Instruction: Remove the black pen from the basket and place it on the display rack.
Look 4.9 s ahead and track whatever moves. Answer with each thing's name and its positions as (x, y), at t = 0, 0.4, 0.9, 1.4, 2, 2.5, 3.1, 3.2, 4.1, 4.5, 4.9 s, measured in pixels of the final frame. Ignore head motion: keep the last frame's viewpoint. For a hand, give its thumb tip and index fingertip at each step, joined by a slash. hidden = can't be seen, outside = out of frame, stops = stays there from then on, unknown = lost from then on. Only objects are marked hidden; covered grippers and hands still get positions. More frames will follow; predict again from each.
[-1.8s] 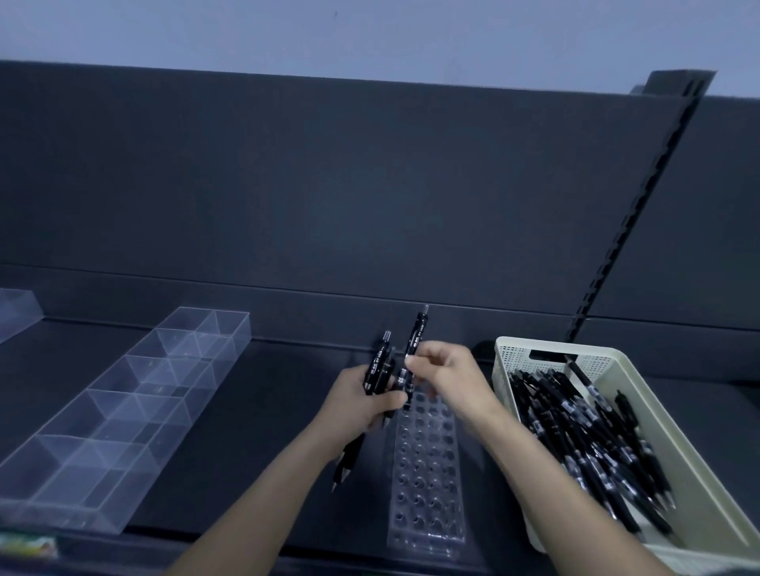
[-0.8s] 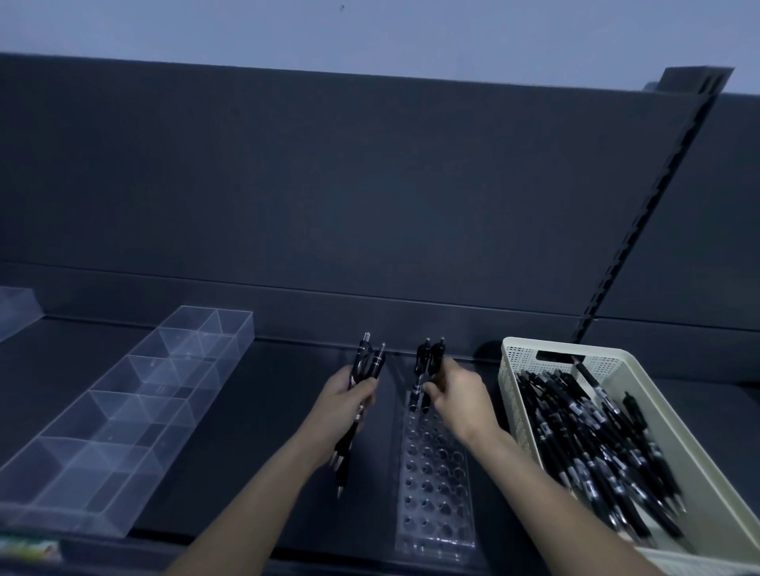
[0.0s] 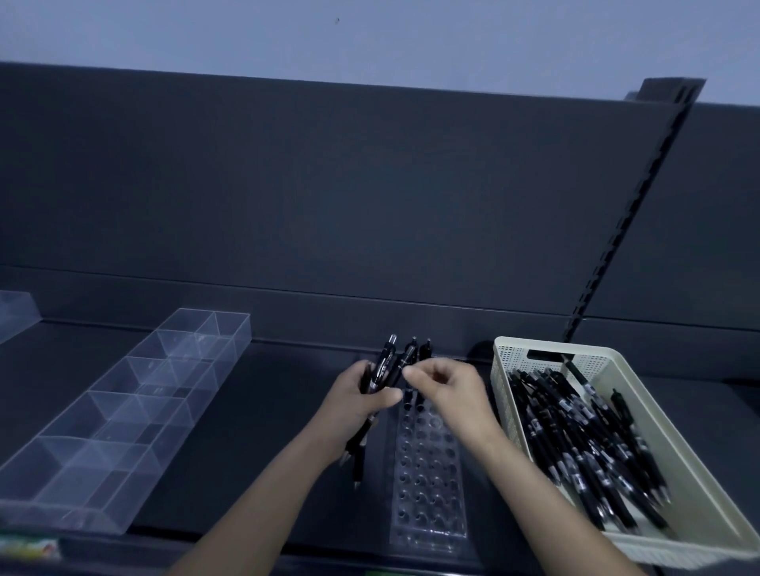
bunch of black pens: (367, 412) (356, 412) (357, 400) (369, 402) (369, 411) hidden hidden hidden hidden hidden hidden
black pen: (397, 373) (460, 363) (438, 375) stops
black pen: hidden hidden hidden hidden (393, 393) (481, 359) (453, 378) (454, 378) hidden hidden hidden
black pen: hidden hidden hidden hidden hidden (385, 384) (377, 402) (378, 403) (429, 364) (414, 387) (412, 389)
left hand: (402, 394)/(389, 385) (377, 370)/(379, 384) (380, 379)/(384, 380) (388, 389)/(384, 387) (409, 395)/(404, 391) (391, 387)/(412, 374) (381, 397)/(399, 375) (386, 394)/(400, 381) (403, 434)/(411, 414) (409, 449)/(413, 421) (410, 449)/(415, 421)
right hand: (403, 367)/(408, 385) (480, 335)/(475, 343) (439, 367)/(443, 363) (438, 374)/(446, 373) (448, 364)/(446, 357) (489, 336)/(491, 341) (451, 372)/(459, 371) (451, 373)/(458, 373) (435, 346)/(436, 348) (415, 363)/(418, 365) (411, 369)/(415, 365)

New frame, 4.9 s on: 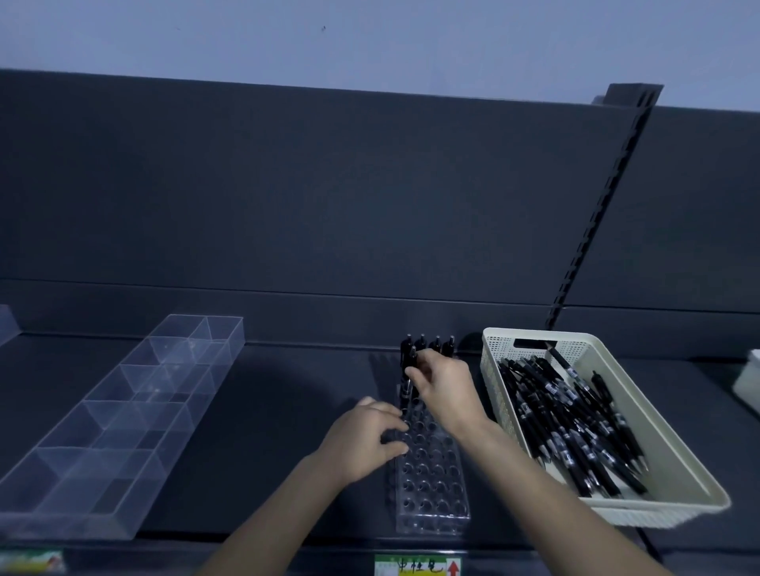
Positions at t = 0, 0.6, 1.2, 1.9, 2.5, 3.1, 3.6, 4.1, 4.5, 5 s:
bunch of black pens: hidden hidden (521, 426) (561, 399) (453, 404) (357, 430) (350, 422) (357, 423) (373, 418) (358, 411)
black pen: hidden hidden hidden (638, 376) (529, 393) (437, 382) (432, 372) (420, 384) hidden hidden
black pen: hidden hidden hidden (569, 336) (449, 341) (370, 369) (358, 371) (368, 369) (391, 361) (367, 360)
left hand: (411, 437)/(414, 411) (523, 393)/(526, 386) (546, 423)/(522, 410) (570, 359)/(576, 353) (480, 371)/(482, 374) (397, 416)/(388, 417) (369, 406)/(374, 397) (375, 410)/(383, 405) (398, 403)/(400, 401) (373, 388)/(380, 368)
right hand: (408, 362)/(412, 357) (613, 405)/(600, 395) (580, 418)/(572, 417) (634, 388)/(622, 392) (549, 407)/(539, 408) (442, 377)/(444, 388) (435, 371)/(433, 380) (426, 380)/(420, 385) (413, 382)/(408, 383) (469, 341)/(464, 340)

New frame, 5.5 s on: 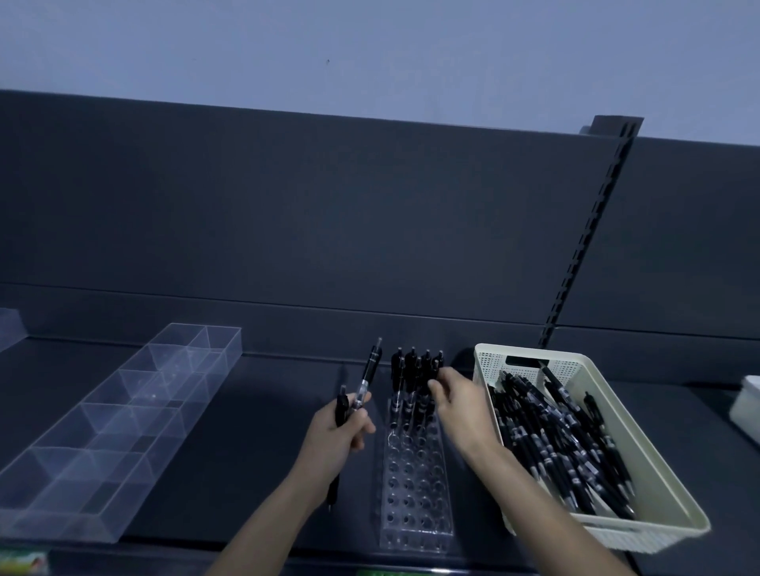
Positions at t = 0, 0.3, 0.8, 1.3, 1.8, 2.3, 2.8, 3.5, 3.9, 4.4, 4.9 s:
black pen: (363, 386) (371, 388) (422, 396) (460, 382) (443, 398) (439, 398) (434, 400) (433, 403) hidden hidden hidden
black pen: hidden hidden (380, 448) (354, 437) (352, 434) (355, 435) (363, 428) (425, 382) (402, 401) stops
left hand: (362, 408)/(373, 392) (370, 411)/(380, 394) (417, 422)/(429, 413) (372, 402)/(374, 415) (364, 410)/(379, 412) (367, 412)/(373, 410) (369, 411)/(379, 411) (389, 434)/(393, 427) (401, 470)/(401, 440) stops
right hand: (432, 376)/(432, 382) (432, 377)/(431, 389) (421, 393)/(431, 412) (463, 369)/(473, 376) (443, 391)/(441, 389) (440, 392)/(442, 386) (438, 397)/(441, 383) (435, 358)/(436, 360) (402, 376)/(407, 372) stops

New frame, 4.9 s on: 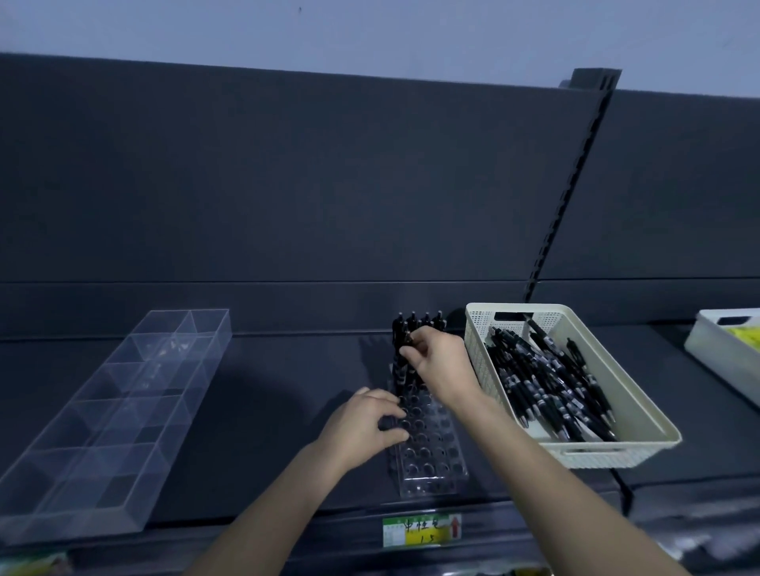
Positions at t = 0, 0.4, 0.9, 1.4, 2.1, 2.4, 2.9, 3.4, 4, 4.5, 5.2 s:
bunch of black pens: hidden hidden hidden (508, 386) (524, 374) (555, 355) (521, 373) (348, 392) (339, 391) (359, 389) (378, 401)
black pen: hidden hidden hidden hidden (597, 372) (639, 344) (567, 343) (452, 344) (414, 364) (415, 366) hidden
left hand: (409, 427)/(408, 405) (407, 410)/(406, 423) (540, 369)/(546, 379) (535, 382)/(496, 371) (541, 374)/(536, 369) (569, 341)/(574, 343) (553, 373)/(546, 368) (369, 384)/(364, 385) (361, 392)/(355, 393) (382, 389)/(378, 388) (390, 370)/(395, 371)
right hand: (402, 341)/(407, 333) (462, 355)/(462, 341) (594, 378)/(582, 372) (551, 401)/(554, 391) (573, 379)/(581, 372) (609, 342)/(622, 350) (536, 346)/(552, 358) (440, 340)/(460, 346) (410, 374)/(420, 372) (412, 378)/(423, 373) (446, 345)/(460, 357)

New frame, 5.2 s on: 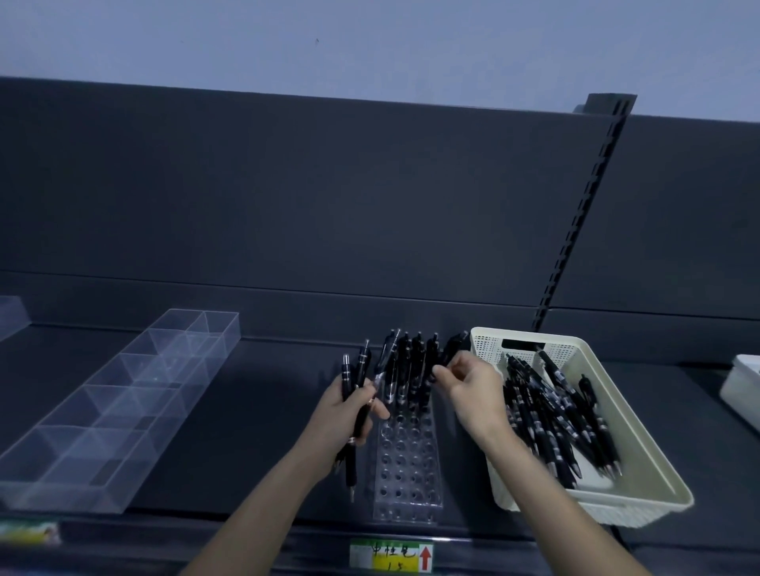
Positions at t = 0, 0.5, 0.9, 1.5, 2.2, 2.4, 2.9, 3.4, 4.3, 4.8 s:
bunch of black pens: (355, 414) (345, 412) (347, 410) (374, 418) (347, 432) (342, 431) (360, 423) hidden hidden hidden
black pen: (439, 373) (420, 383) (416, 390) hidden hidden hidden hidden hidden hidden hidden
black pen: hidden hidden hidden (417, 378) (432, 389) (431, 390) hidden hidden hidden hidden
black pen: hidden hidden hidden hidden (368, 389) (370, 395) (390, 388) (405, 393) (392, 395) hidden
black pen: hidden hidden hidden hidden hidden hidden hidden (334, 422) (336, 424) (421, 416)
left hand: (372, 385)/(376, 386) (362, 389)/(367, 386) (368, 391)/(372, 384) (405, 399)/(413, 396) (365, 401)/(363, 414) (362, 404)/(366, 411) (382, 397)/(384, 406) (358, 392)/(357, 410) (340, 422)/(348, 412) (388, 422)/(392, 413)
right hand: (434, 365)/(445, 379) (423, 356)/(432, 361) (416, 380)/(425, 386) (405, 379)/(417, 398) (432, 382)/(436, 390) (431, 383)/(437, 386) (403, 388)/(398, 390) (410, 367)/(423, 380) (391, 392)/(398, 384) (423, 382)/(430, 396)

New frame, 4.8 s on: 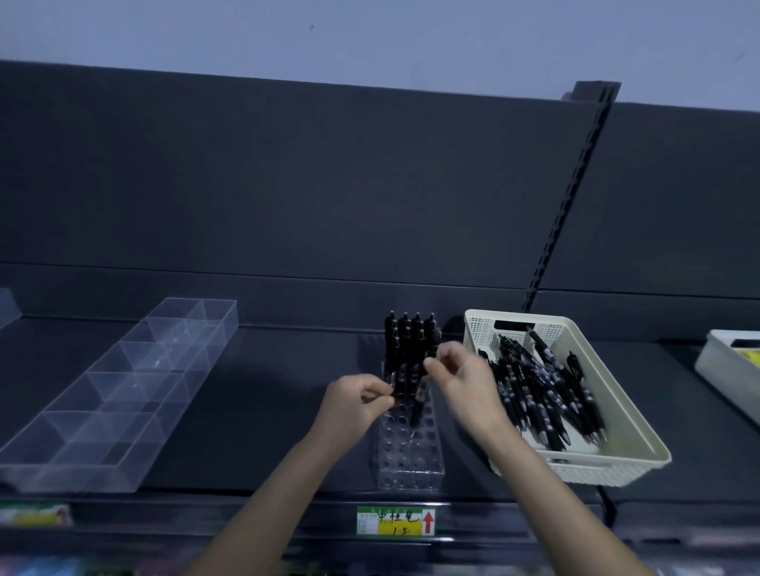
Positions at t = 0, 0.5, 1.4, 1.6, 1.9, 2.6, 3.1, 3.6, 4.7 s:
black pen: (423, 390) (411, 376) hidden hidden hidden hidden hidden hidden hidden
bunch of black pens: hidden hidden hidden hidden hidden (505, 396) (521, 370) (558, 362) (382, 374)
bunch of black pens: hidden hidden hidden hidden hidden (555, 393) (581, 387) (606, 387) (434, 365)
left hand: (391, 398)/(394, 389) (391, 424)/(390, 399) (446, 397)/(449, 390) (522, 385)/(528, 385) (542, 388)/(542, 394) (514, 388)/(501, 385) (529, 367)/(528, 366) (587, 354)/(585, 357) (407, 376)/(410, 366)
right hand: (423, 358)/(431, 370) (411, 360)/(418, 367) (521, 378)/(514, 375) (596, 398)/(591, 398) (574, 400)/(570, 394) (563, 400)/(561, 373) (570, 385)/(562, 376) (588, 385)/(580, 370) (417, 361)/(429, 366)

